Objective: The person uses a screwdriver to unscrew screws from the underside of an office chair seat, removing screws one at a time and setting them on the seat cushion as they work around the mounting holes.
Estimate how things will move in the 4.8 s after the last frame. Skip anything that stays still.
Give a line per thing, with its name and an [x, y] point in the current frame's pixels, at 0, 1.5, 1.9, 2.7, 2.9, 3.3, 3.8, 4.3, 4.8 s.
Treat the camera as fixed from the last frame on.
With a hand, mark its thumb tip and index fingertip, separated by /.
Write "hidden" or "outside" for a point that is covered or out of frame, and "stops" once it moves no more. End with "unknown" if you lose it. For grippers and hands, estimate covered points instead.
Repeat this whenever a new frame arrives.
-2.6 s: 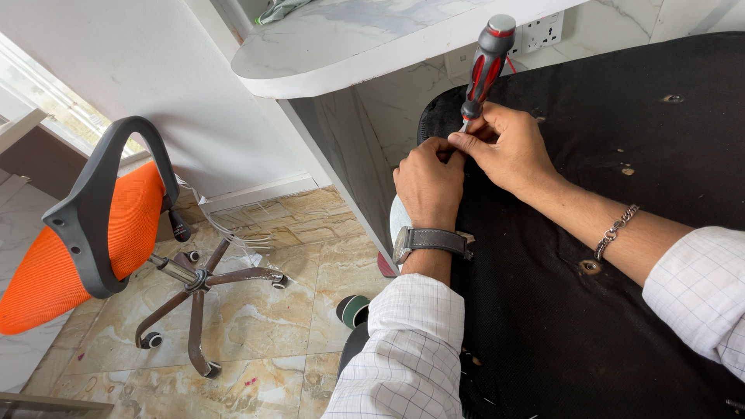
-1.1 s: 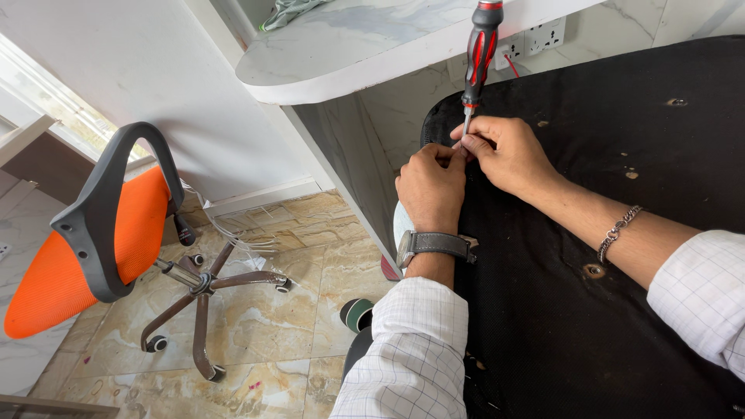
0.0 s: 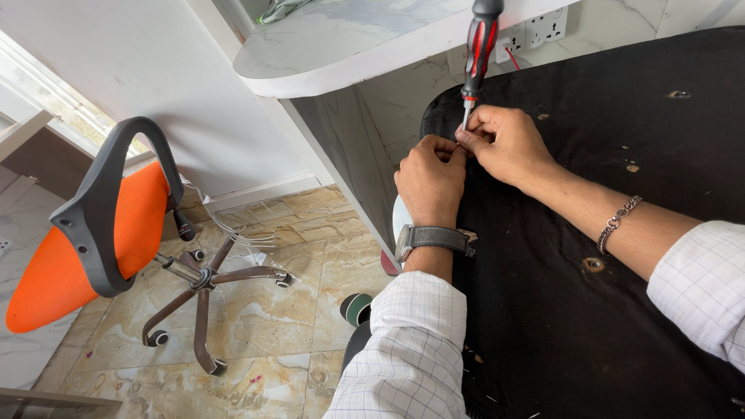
right hand: [458, 136]/[465, 139] [458, 133]/[452, 135] [458, 131]/[452, 135] [459, 125]/[453, 127] stops

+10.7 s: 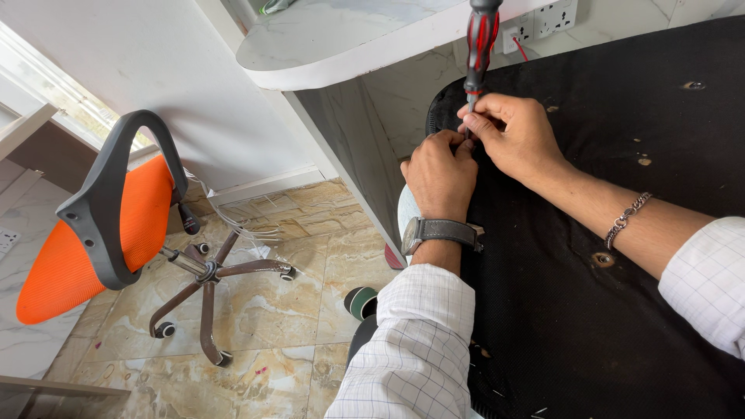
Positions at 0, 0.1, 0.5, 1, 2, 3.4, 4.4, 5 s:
red and black screwdriver: [476, 68] [482, 65] [485, 67] stops

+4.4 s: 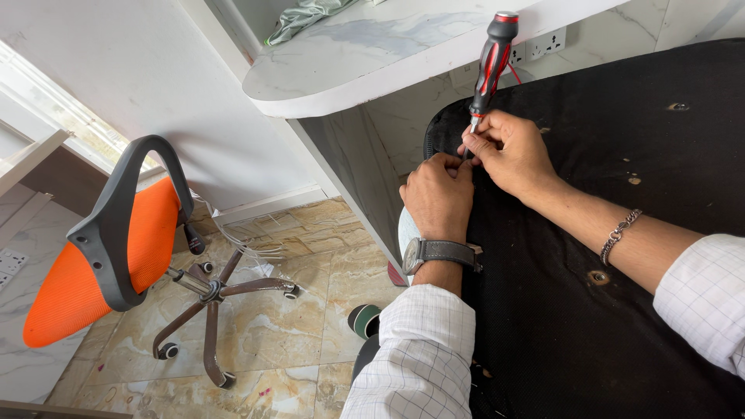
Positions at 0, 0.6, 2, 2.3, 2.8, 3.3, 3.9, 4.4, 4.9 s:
red and black screwdriver: [484, 91] [482, 91] [479, 92] [502, 96] [658, 130] outside [713, 168] [725, 152] outside
left hand: [469, 163]/[461, 169] [467, 164]/[459, 168] [464, 164]/[458, 167] [490, 184]/[456, 165] [586, 299]/[533, 235] [594, 326]/[548, 247] [572, 268]/[543, 221] [589, 276]/[542, 225] [572, 339]/[546, 263]
right hand: [466, 136]/[466, 138] [466, 139]/[463, 139] [463, 140]/[460, 141] [474, 141]/[474, 142] [604, 200]/[597, 204] [707, 255]/[703, 255] [657, 237]/[653, 237] [665, 200]/[654, 206] [688, 185]/[678, 192]

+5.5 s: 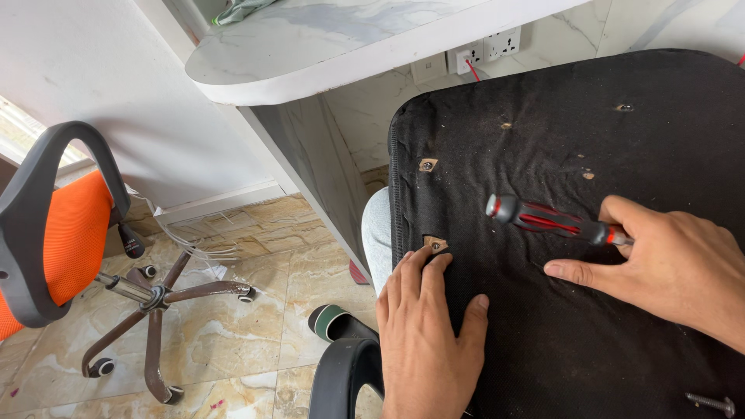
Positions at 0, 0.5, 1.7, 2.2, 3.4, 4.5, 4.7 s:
red and black screwdriver: [582, 229] [724, 216] outside outside [706, 164] [738, 189] [696, 192]
left hand: [478, 300]/[439, 256] [455, 304]/[410, 261] [734, 282]/[708, 245] [728, 294]/[710, 260] [714, 277]/[698, 257] [697, 285]/[674, 258] [685, 292]/[673, 258]
right hand: [558, 276]/[619, 255] [634, 260]/[669, 260] [694, 244]/[722, 244] [726, 207]/[732, 230] [684, 220]/[679, 233] [681, 249]/[688, 238] [674, 261]/[688, 254]

